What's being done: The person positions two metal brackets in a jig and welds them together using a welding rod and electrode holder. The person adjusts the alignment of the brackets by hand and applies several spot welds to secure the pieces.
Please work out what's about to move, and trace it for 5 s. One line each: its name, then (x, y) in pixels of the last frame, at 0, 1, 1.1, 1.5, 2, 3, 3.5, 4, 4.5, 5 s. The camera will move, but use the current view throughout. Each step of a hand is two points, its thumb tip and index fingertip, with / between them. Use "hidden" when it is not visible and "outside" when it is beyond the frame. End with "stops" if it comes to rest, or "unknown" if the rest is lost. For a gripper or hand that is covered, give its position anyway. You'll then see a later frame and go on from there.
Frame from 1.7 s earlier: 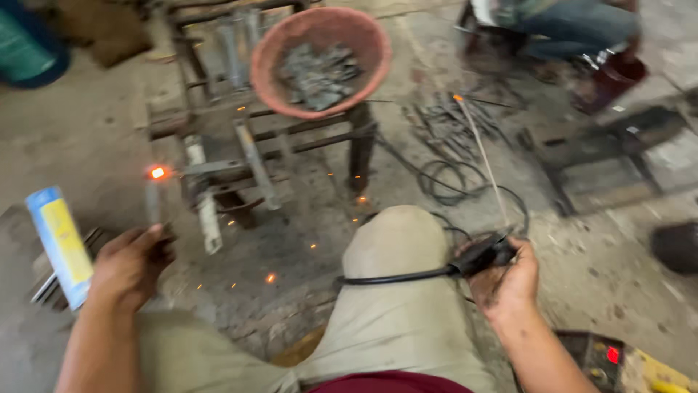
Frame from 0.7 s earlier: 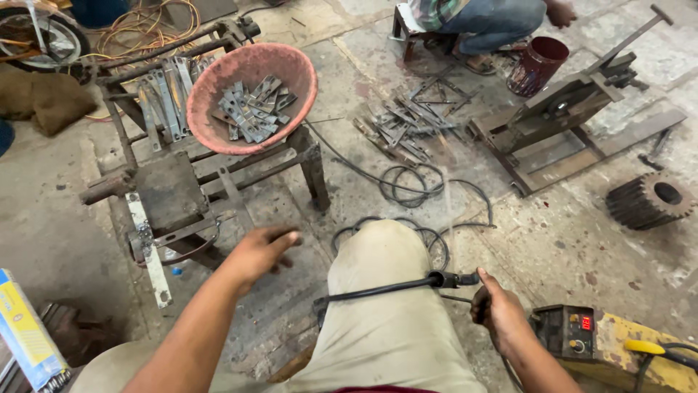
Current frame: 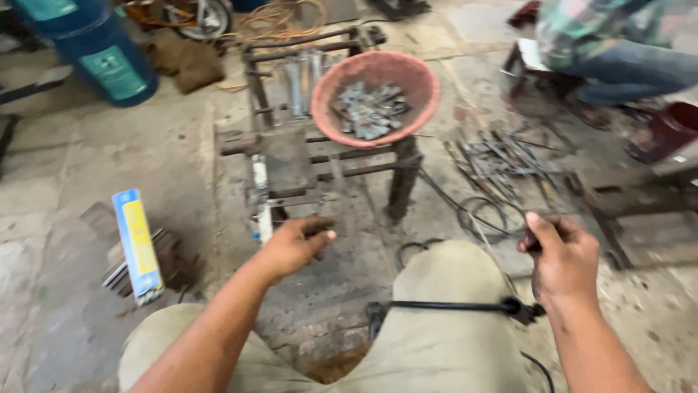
long slotted metal strip: hidden hidden hidden hidden (280, 83) (295, 194) (316, 214) (265, 184) (269, 195) (269, 196)
long slotted metal strip: hidden hidden hidden hidden (292, 82) (341, 215) (332, 195) (339, 176) stops
left hand: (330, 237)/(330, 227) (310, 107)/(296, 108) (310, 110)/(297, 114) (300, 118)/(295, 116) (278, 97)/(279, 106) (309, 226)/(310, 233) (329, 231)/(333, 237) (281, 214)/(261, 197) (281, 218)/(261, 204) (280, 218)/(261, 204)
right hand: (533, 218)/(533, 227) (340, 165)/(340, 171) (343, 165)/(343, 172) (345, 167)/(344, 172) (340, 163)/(339, 166) (333, 213)/(335, 209) (319, 216)/(325, 207) (329, 197)/(331, 182) stops

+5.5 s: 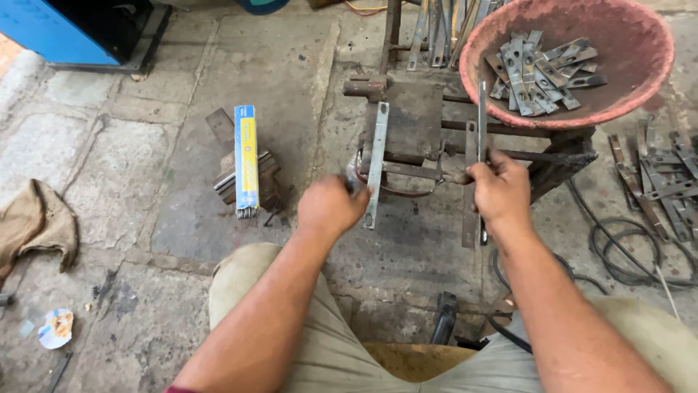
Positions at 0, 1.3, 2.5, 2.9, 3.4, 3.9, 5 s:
long slotted metal strip: (482, 162) (475, 182) stops
left hand: (372, 192)/(345, 185) (366, 180)/(338, 173) (374, 182)/(352, 179) (375, 181)/(352, 177) (372, 182)/(352, 179) (424, 192)/(403, 171) (464, 218)/(455, 203)
right hand: (473, 168)/(468, 160) (465, 188)/(477, 184) (460, 188)/(472, 178) (460, 187)/(468, 180) (457, 189)/(479, 174) (460, 189)/(492, 160) (535, 97)/(540, 88)

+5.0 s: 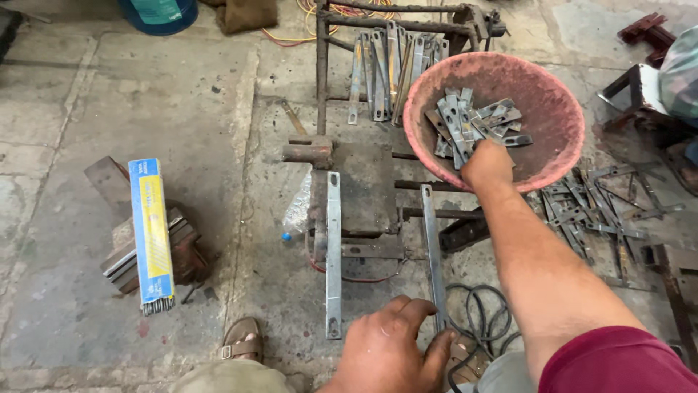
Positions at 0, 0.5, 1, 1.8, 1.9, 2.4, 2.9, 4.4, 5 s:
short slotted metal strip: (471, 133) (469, 194) (405, 300) (400, 267) (398, 261) (390, 255) (388, 255) (381, 259) (383, 257)
left hand: (447, 341)/(430, 314) (420, 285)/(427, 289) (394, 279)/(403, 264) (387, 275)/(394, 251) (386, 270)/(392, 250) (379, 264)/(386, 244) (379, 264)/(385, 245) (371, 269)/(379, 234) (338, 249)/(370, 203)
right hand: (473, 163)/(476, 154) (505, 245)/(509, 221) (416, 321)/(422, 304) (510, 246)/(513, 239) (509, 246)/(510, 239) (505, 244)/(507, 234) (497, 243)/(500, 233) (504, 247)/(508, 231) (426, 272)/(418, 213)

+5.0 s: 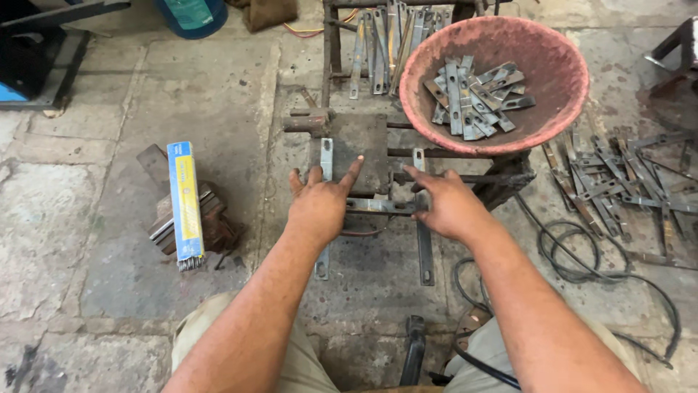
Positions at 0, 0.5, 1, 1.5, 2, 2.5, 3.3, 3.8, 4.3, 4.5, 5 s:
black electrode holder with welding rod: hidden hidden hidden hidden hidden outside (534, 334) stops
left hand: (333, 201)/(359, 159) (332, 202)/(359, 157) (330, 204)/(359, 157) (370, 233)/(381, 200) (377, 232)/(376, 209) (377, 227)/(376, 208) (369, 228)/(371, 212) stops
right hand: (415, 221)/(406, 166) (412, 221)/(397, 176) (410, 221)/(394, 175) (424, 195)/(432, 135) (674, 341)/(694, 315) outside (509, 323)/(526, 318) (490, 325)/(520, 319) (498, 326)/(522, 320) (503, 326)/(527, 310) (498, 325)/(523, 318)

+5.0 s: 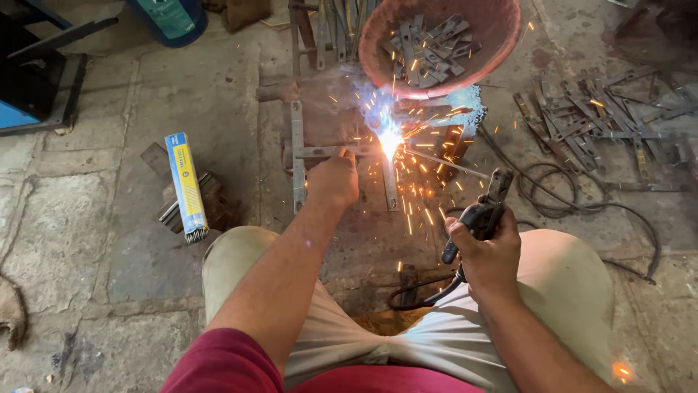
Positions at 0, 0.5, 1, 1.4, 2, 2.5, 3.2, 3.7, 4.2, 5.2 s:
black electrode holder with welding rod: (482, 218) (484, 218) (482, 217) (483, 216) (491, 212) (310, 261) (261, 228) (260, 227) (264, 226) (267, 225)
left hand: (348, 176)/(347, 162) (347, 174)/(349, 165) (349, 174)/(349, 159) (349, 172)/(349, 158) (352, 180)/(347, 151) (365, 179)/(356, 145) (388, 184)/(350, 144) (378, 184)/(345, 145) (372, 182)/(343, 145) (374, 181)/(351, 145)
right hand: (450, 220)/(472, 212) (453, 219)/(474, 212) (451, 219)/(471, 214) (451, 219)/(472, 213) (466, 207)/(491, 196) (310, 293)/(305, 217) (265, 263)/(248, 197) (263, 260)/(250, 197) (269, 263)/(254, 194) (268, 258)/(258, 193)

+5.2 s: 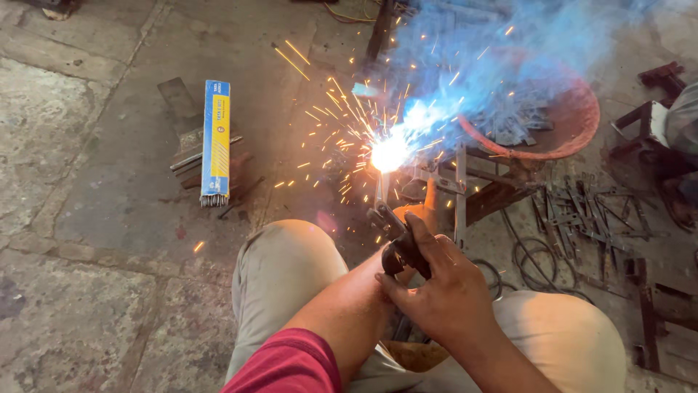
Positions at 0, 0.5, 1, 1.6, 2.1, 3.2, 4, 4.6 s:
black electrode holder with welding rod: (401, 243) (514, 235) (563, 265) (588, 270) (586, 272) (514, 239) (521, 240) (510, 243)
long slotted metal strip: (384, 175) (384, 175) (384, 175) (384, 175) (389, 170) (429, 173) (435, 170) hidden
long slotted metal strip: (460, 198) (460, 198) (460, 198) (458, 200) (476, 156) (414, 125) (425, 130) hidden
short slotted metal strip: (425, 178) (425, 178) (425, 178) (425, 178) (423, 160) (413, 157) (420, 155) hidden
left hand: (444, 225)/(433, 183) (421, 226)/(428, 182) (419, 232)/(428, 189) (466, 245)/(442, 232) (486, 203)/(459, 204) (412, 137)/(417, 151) (429, 149)/(433, 146) (430, 165)/(428, 153)
right hand: (382, 276)/(411, 210) (473, 242)/(503, 218) (600, 238)/(582, 243) (621, 241)/(606, 246) (609, 245)/(604, 247) (484, 243)/(525, 217) (489, 239)/(518, 222) (477, 243)/(495, 227)

